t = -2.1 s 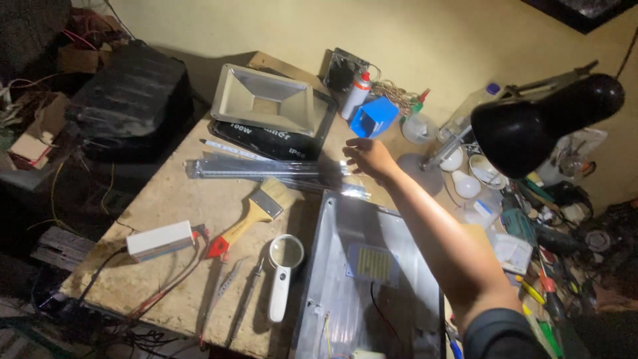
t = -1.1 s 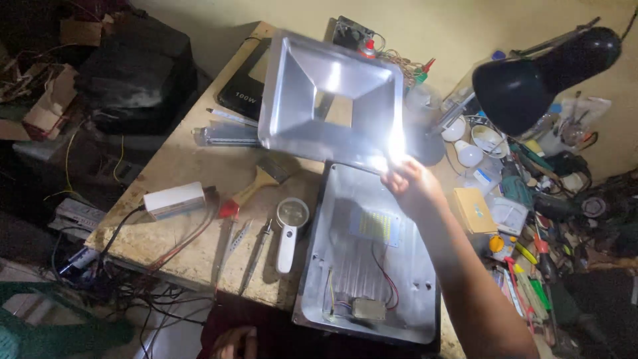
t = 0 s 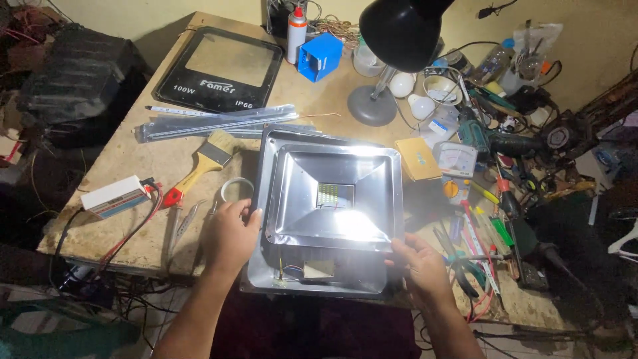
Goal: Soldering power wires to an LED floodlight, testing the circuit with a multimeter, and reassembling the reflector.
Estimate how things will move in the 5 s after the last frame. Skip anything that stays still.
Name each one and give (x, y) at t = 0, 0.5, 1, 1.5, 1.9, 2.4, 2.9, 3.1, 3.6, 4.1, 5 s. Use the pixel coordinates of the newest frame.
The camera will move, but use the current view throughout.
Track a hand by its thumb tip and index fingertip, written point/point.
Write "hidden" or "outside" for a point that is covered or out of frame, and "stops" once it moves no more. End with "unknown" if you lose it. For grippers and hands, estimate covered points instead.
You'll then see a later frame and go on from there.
silver metal floodlight reflector: (335, 197) (327, 192) (329, 190) (322, 187) (334, 189) (153, 262) (358, 180) (348, 202) (333, 206) (330, 199) (333, 199)
left hand: (257, 212)/(250, 203) (257, 211)/(248, 201) (256, 213)/(248, 201) (256, 212)/(248, 205) (255, 214)/(248, 206) (96, 237)/(108, 207) (254, 200)/(243, 189) (263, 198)/(250, 186) (257, 197)/(253, 185) (260, 199)/(253, 190) (292, 251)/(271, 181)
right hand: (393, 240)/(391, 241) (373, 241)/(375, 233) (379, 233)/(388, 211) (383, 233)/(389, 216) (405, 237)/(412, 219) (282, 291)/(279, 280) (420, 241)/(434, 227) (412, 257)/(421, 241) (392, 249)/(397, 235) (383, 229)/(387, 218) (368, 250)/(397, 197)

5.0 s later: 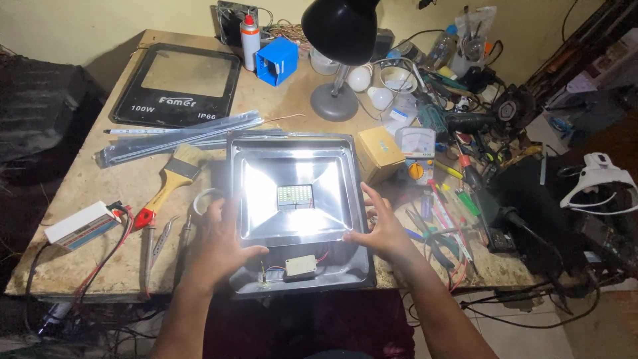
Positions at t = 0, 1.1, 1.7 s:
left hand: (268, 252)/(239, 188) (262, 233)/(237, 192) (239, 224)/(217, 202)
right hand: (342, 240)/(363, 186) (355, 217)/(360, 196) (350, 220)/(356, 200)

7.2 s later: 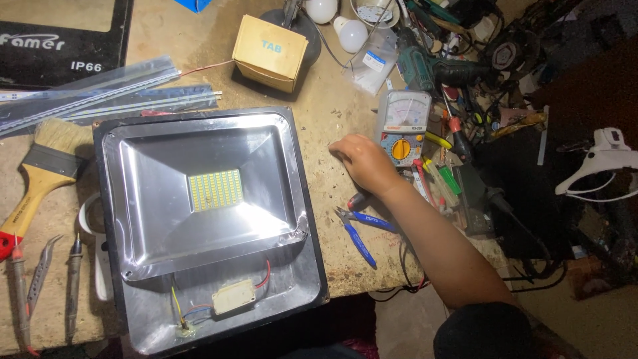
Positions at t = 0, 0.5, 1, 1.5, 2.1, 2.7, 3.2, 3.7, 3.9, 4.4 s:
silver metal floodlight reflector: (212, 191) (212, 191) (212, 191) (217, 190) (215, 190) (224, 193) (275, 165) (420, 159) (427, 153) (442, 145)
right hand: (342, 155)/(332, 151) (344, 168)/(335, 164) (340, 184)/(333, 181) (302, 224)/(290, 226) (301, 250)/(295, 248) (324, 222)/(307, 219) (407, 211)/(404, 205) (520, 226)/(509, 219) (523, 224)/(523, 216) (521, 221)/(530, 226)

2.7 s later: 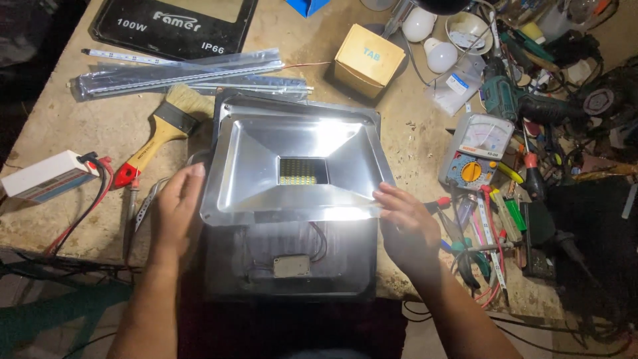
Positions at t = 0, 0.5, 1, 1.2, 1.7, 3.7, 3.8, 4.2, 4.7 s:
silver metal floodlight reflector: (300, 170) (356, 152) (496, 174) (506, 170) (523, 165) (534, 121) (540, 105) (509, 82) (512, 84)
left hand: (201, 170)/(205, 170) (222, 179)/(201, 155) (263, 203)/(263, 185) (262, 207)/(262, 189) (287, 206)/(281, 188) unknown
right hand: (390, 212)/(375, 206) (476, 217)/(473, 213) (596, 259)/(582, 252) (600, 258)/(600, 252) (597, 257)/(606, 265) (577, 175)/(585, 175) (583, 151)/(588, 151) (519, 142)/(527, 133) (539, 257)/(536, 247)

